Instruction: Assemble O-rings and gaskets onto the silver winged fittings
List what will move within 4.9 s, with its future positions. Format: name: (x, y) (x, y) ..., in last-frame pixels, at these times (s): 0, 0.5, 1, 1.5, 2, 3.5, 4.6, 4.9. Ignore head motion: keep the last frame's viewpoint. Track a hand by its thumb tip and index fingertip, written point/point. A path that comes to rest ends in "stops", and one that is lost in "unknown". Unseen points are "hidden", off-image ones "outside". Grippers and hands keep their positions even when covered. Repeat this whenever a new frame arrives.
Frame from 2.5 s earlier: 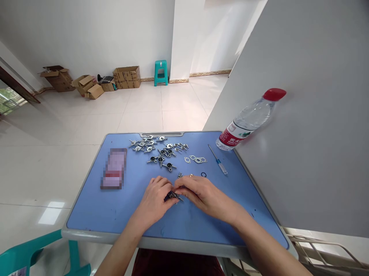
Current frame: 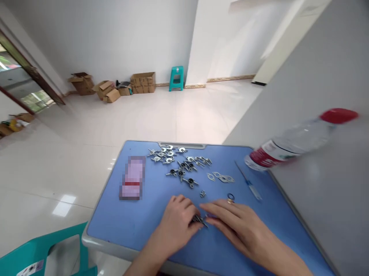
silver winged fitting: (198, 220) (197, 220) (198, 220) (197, 219) (196, 219) (196, 217) (190, 221) (192, 218)
thin metal hex key: (204, 219) (212, 217) hidden hidden hidden hidden hidden hidden
left hand: (204, 224)/(199, 219) (203, 222)/(202, 221) (202, 221)/(202, 220) (202, 221)/(200, 220) (201, 223)/(199, 221) (201, 222)/(199, 219) (197, 217)/(197, 222) (199, 219)/(198, 223)
right hand: (216, 217)/(200, 209) (218, 211)/(201, 200) (217, 221)/(200, 215) (218, 219)/(203, 217) (213, 219)/(211, 219) (209, 220)/(191, 214) (204, 224)/(193, 221) (210, 226)/(190, 222)

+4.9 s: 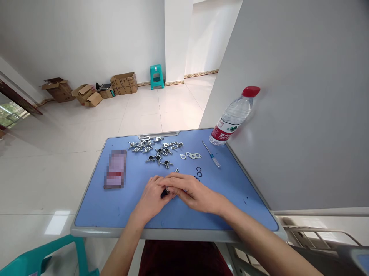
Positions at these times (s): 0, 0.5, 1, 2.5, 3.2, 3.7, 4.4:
right hand: (170, 188)/(155, 188) (170, 184)/(157, 183) (169, 185)/(156, 183) (170, 183)/(163, 188) (171, 182)/(164, 188) (169, 184)/(162, 186) (169, 182)/(160, 182)

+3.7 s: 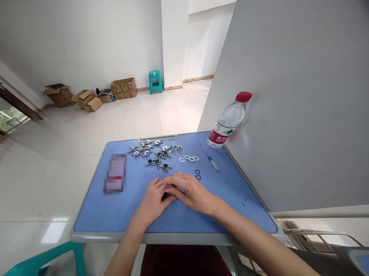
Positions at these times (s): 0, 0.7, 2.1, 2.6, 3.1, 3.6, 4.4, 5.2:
right hand: (168, 187)/(161, 189) (168, 186)/(159, 185) (166, 186)/(164, 192) (173, 182)/(172, 185) (170, 186)/(169, 188) (170, 185)/(168, 188) (173, 183)/(169, 188) (174, 180)/(173, 188)

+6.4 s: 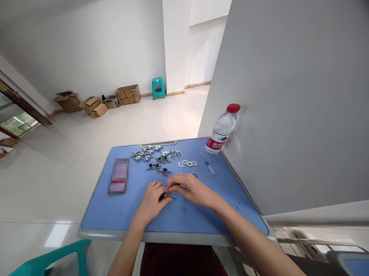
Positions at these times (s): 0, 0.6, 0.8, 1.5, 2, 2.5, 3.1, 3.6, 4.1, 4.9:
silver winged fitting: (167, 195) (167, 195) (167, 195) (168, 196) (154, 179) (140, 160) hidden hidden hidden hidden
silver winged fitting: (151, 166) (151, 166) (151, 166) (151, 166) (151, 166) (151, 166) (151, 166) (150, 172) (172, 197) (177, 193)
thin metal hex key: (170, 191) (170, 191) (171, 190) (171, 190) (177, 171) (179, 168) (186, 160) (186, 161) (200, 164) hidden
left hand: (171, 197)/(169, 197) (172, 196)/(169, 197) (171, 196)/(169, 197) (171, 196)/(170, 197) (156, 179)/(157, 178) (142, 162)/(142, 163) (144, 163)/(146, 159) (147, 174)/(152, 169) (164, 196)/(175, 195) (165, 195)/(174, 186)
right hand: (169, 186)/(169, 193) (169, 184)/(169, 190) (170, 184)/(168, 189) (167, 184)/(169, 188) (180, 164)/(181, 165) (183, 161)/(184, 163) (190, 155)/(190, 157) (190, 155)/(189, 157) (198, 149)/(194, 152) (190, 162)/(190, 159)

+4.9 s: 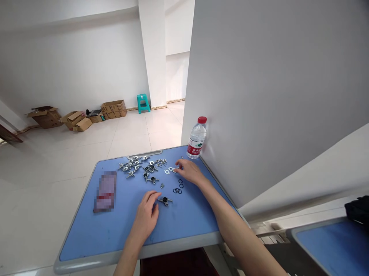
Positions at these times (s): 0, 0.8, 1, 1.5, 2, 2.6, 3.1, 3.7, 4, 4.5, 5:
small silver valve lever: hidden hidden hidden hidden hidden (160, 162) (166, 179) (168, 193) (166, 198) stops
left hand: (154, 204)/(162, 194) (155, 201)/(162, 196) (155, 201)/(163, 197) (155, 201)/(162, 198) (158, 206)/(165, 200) (157, 206)/(165, 200) (161, 205)/(165, 193) (159, 205)/(166, 199) (162, 204)/(166, 200) stops
right hand: (175, 169)/(175, 166) (178, 171)/(177, 170) (178, 173)/(176, 172) (170, 172)/(168, 172) (163, 170)/(161, 169) (162, 165)/(161, 165) (169, 177)/(169, 181) (173, 190)/(170, 195) (172, 193)/(167, 198) stops

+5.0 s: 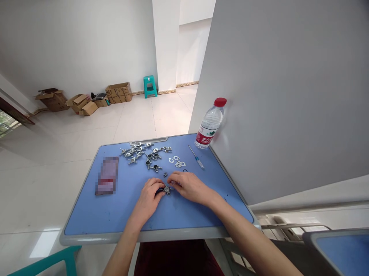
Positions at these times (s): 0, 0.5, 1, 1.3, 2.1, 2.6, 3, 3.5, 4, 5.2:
black rubber O-ring: (185, 176) (185, 176) (186, 175) (172, 176) (167, 188) stops
silver oval gasket: hidden hidden hidden hidden (177, 165) (177, 165) (177, 165) (177, 165) (178, 165) (160, 181)
left hand: (162, 191)/(167, 190) (160, 190)/(166, 187) (160, 189)/(165, 187) (161, 191)/(166, 187) (162, 192)/(166, 185) (164, 190)/(168, 188) (163, 191)/(167, 189) (163, 192)/(167, 189) (162, 190)/(166, 188) (158, 182)/(159, 193)
right hand: (174, 182)/(169, 185) (192, 173)/(188, 175) (189, 175)/(187, 178) (176, 175)/(174, 179) (171, 179)/(171, 184) (180, 162)/(181, 169) (180, 163)/(179, 162) (178, 165)/(179, 164) (180, 166)/(178, 163) (166, 180)/(163, 184)

